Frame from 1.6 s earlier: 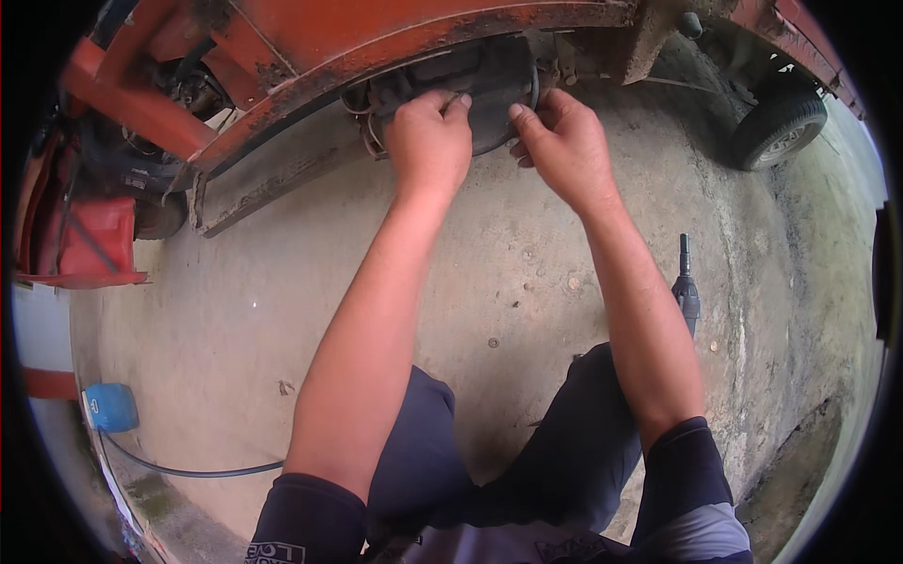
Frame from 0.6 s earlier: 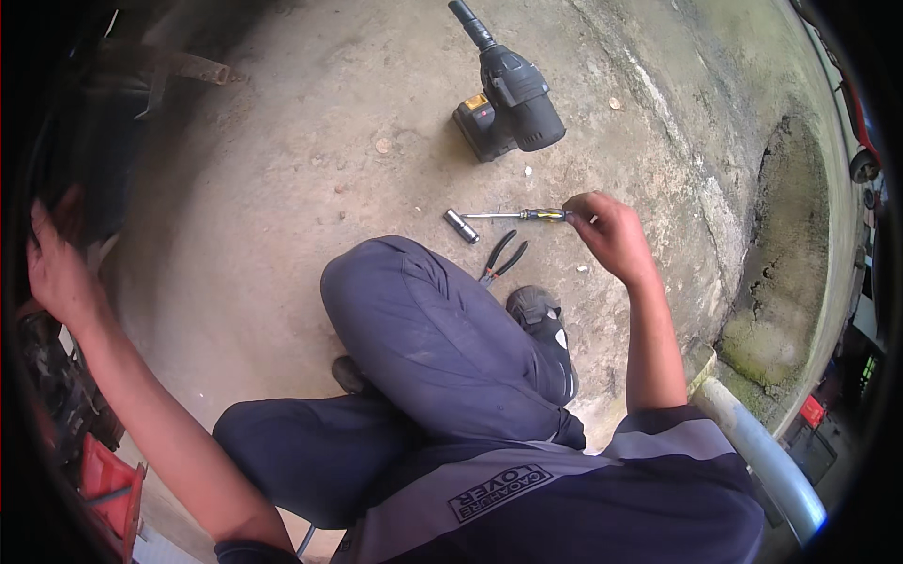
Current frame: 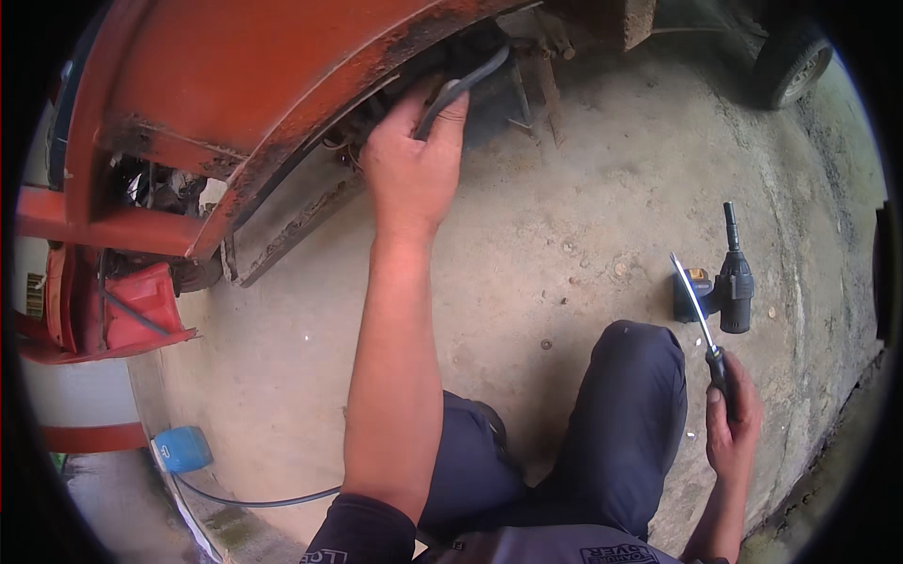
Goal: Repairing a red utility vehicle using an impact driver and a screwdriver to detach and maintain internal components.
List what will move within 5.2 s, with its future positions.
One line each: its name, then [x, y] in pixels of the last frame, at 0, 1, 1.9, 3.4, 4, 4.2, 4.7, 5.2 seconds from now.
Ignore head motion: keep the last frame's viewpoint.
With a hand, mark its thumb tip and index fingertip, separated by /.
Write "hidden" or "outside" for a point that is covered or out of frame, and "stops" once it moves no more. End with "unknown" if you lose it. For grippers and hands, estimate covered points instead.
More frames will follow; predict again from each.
black and yellow screwdriver: [710, 345] [591, 146] [571, 160] [568, 162] [588, 152] [608, 148] [586, 158] [576, 168]
black cable with metal terminal clamp: [446, 96] [504, 112] [523, 107] [541, 95] [535, 102] stops
left hand: [459, 90]/[443, 85] [510, 111]/[469, 84] [490, 63]/[474, 34] [508, 76]/[503, 68] [505, 65]/[499, 57] [507, 56]/[496, 46] [499, 54]/[489, 41] [497, 55]/[491, 46]
right hand: [714, 387]/[721, 354] [608, 181]/[606, 148] [604, 174]/[557, 167] [577, 158]/[559, 199] [569, 174]/[603, 167] [659, 168]/[625, 167] [597, 207]/[632, 172] [584, 202]/[625, 175]

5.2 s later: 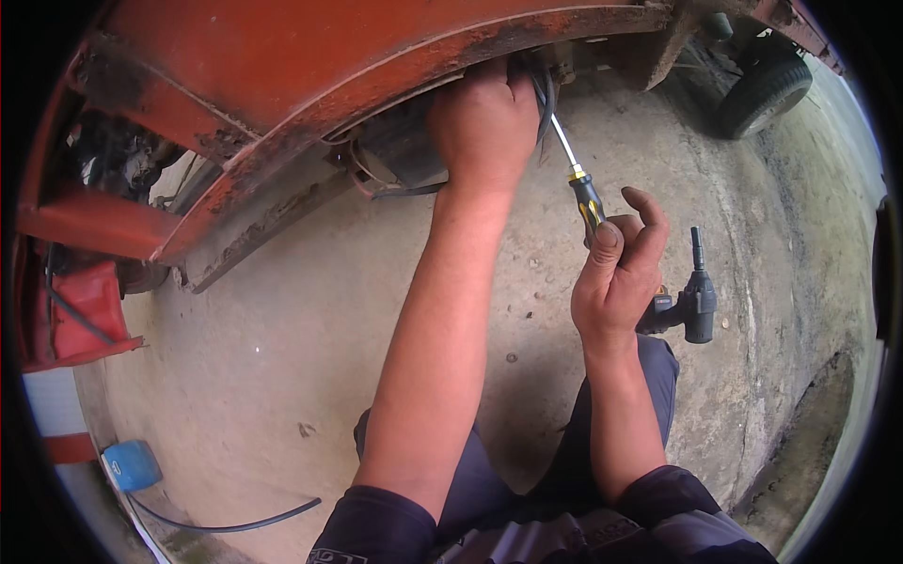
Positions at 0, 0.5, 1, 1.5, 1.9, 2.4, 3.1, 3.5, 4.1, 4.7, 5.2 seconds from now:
black and yellow screwdriver: [583, 190] [611, 169] [622, 163] [614, 170] [621, 161] [633, 162] [647, 158] [633, 160] stops
black cable with metal terminal clamp: [545, 120] [548, 111] [546, 115] [543, 122] [540, 119] [560, 97] [572, 90] [556, 109] [560, 112] [560, 109] [548, 119]
left hand: [516, 68]/[508, 57] [516, 60]/[508, 48] [520, 62]/[510, 51] [515, 67]/[507, 47] [514, 66]/[506, 57] [526, 64]/[516, 51] [536, 62]/[522, 44] [517, 62]/[511, 51] [520, 58]/[510, 40] [521, 57]/[512, 40] [516, 59]/[509, 47]
right hand: [588, 224]/[629, 201] [639, 224]/[685, 193] [637, 225]/[683, 199] [640, 223]/[672, 198] [651, 225]/[685, 198] [675, 218]/[691, 193] [693, 210]/[704, 188] [695, 216]/[707, 190] [683, 214]/[696, 185] [679, 220]/[693, 185] [669, 222]/[687, 186]

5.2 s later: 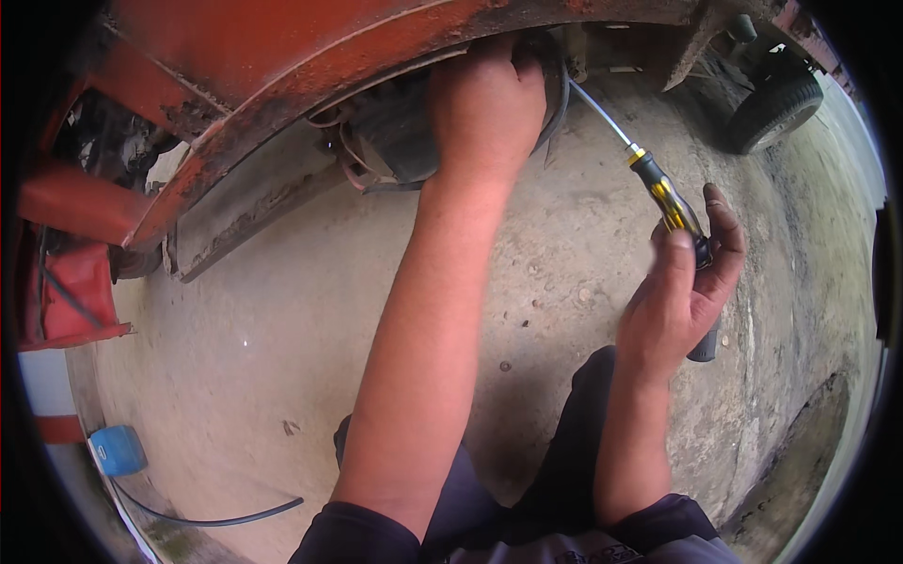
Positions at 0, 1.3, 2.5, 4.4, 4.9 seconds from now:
black and yellow screwdriver: [645, 166] [618, 192] [552, 345] [555, 358] [562, 304]
black cable with metal terminal clamp: [557, 116] [548, 130] [480, 281] [375, 204] [375, 204]
left hand: [526, 49]/[519, 37] [516, 55]/[506, 33] [515, 53]/[507, 38] [515, 42]/[507, 20] [534, 50]/[522, 27]
right hand: [683, 234]/[704, 196] [551, 58]/[560, 64] [539, 268]/[542, 259] [522, 278]/[526, 280] [558, 228]/[556, 233]

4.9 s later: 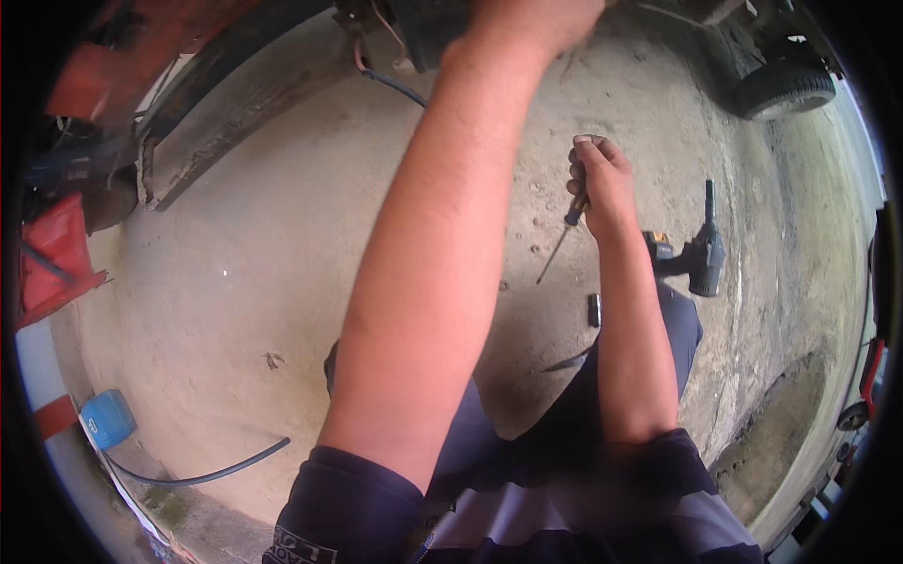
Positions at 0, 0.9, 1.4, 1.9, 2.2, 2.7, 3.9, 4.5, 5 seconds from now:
black and yellow screwdriver: [571, 219] [544, 79] [714, 188] [544, 160] [518, 124] [491, 118] [436, 116] [448, 113] [450, 109]
left hand: outside outside/[468, 44] outside/[464, 52] [482, 10]/[465, 56] [476, 5]/[468, 47] outside/[472, 43] outside outside outside
right hand: [572, 140]/[568, 145] [552, 0]/outside [760, 146]/[740, 128] [627, 212]/[582, 166] [551, 192]/[540, 143] [522, 180]/[511, 136] [481, 146]/[409, 117] [488, 139]/[411, 106] [453, 138]/[424, 112]

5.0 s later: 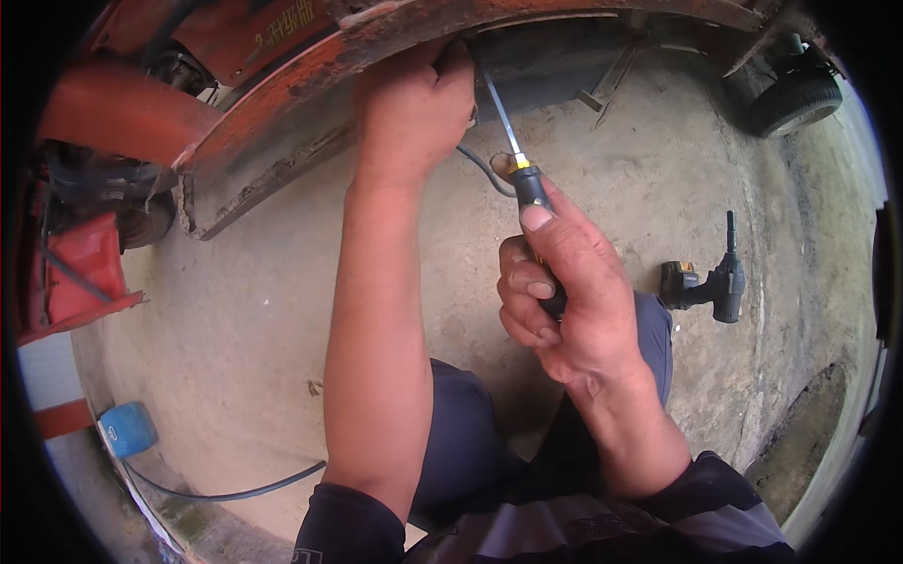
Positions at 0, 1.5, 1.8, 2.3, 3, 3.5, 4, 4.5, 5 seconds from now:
black and yellow screwdriver: [528, 183] [559, 166] [552, 168] [593, 173] [545, 159] [548, 164] [542, 170] [559, 157] [592, 157]
left hand: [460, 45]/[455, 27] [481, 61]/[487, 63] [483, 60]/[484, 68] [504, 45]/[500, 38] [458, 40]/[454, 26] [451, 38]/[443, 27] [454, 37]/[447, 20] [462, 35]/[455, 20] [485, 58]/[474, 45]
right hand: [534, 212]/[502, 181] [579, 162]/[567, 217] [540, 183]/[562, 229] [601, 178]/[598, 192] [564, 265]/[600, 223] [554, 252]/[576, 224] [553, 257]/[590, 227] [565, 248]/[595, 231] [636, 250]/[647, 207]

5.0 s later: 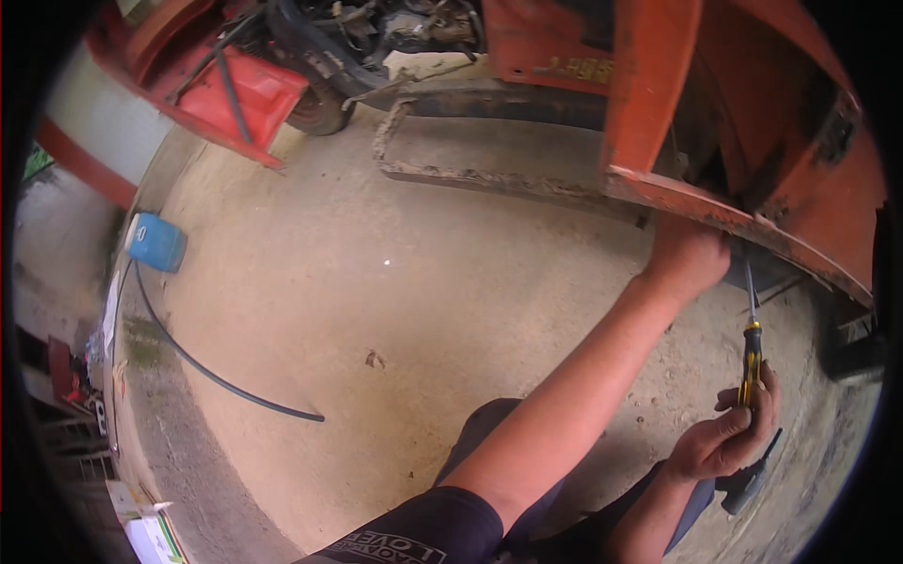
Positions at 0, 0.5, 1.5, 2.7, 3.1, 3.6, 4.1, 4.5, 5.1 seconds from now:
black and yellow screwdriver: [752, 338] [745, 332] [747, 334] [746, 332] [750, 344] [751, 329] [730, 336] [722, 334] [702, 329]
left hand: [722, 228]/[721, 213] [717, 227]/[716, 218] [712, 230]/[713, 217] [708, 221]/[709, 214] [711, 231]/[713, 215] [717, 202]/[721, 185] stops
right hand: [742, 408]/[762, 385] [739, 394]/[760, 379] [745, 394]/[769, 379] [742, 384]/[767, 380] [741, 400]/[760, 388] [735, 385]/[762, 382] [711, 389]/[740, 382] [694, 385]/[726, 370] [684, 349]/[680, 331]

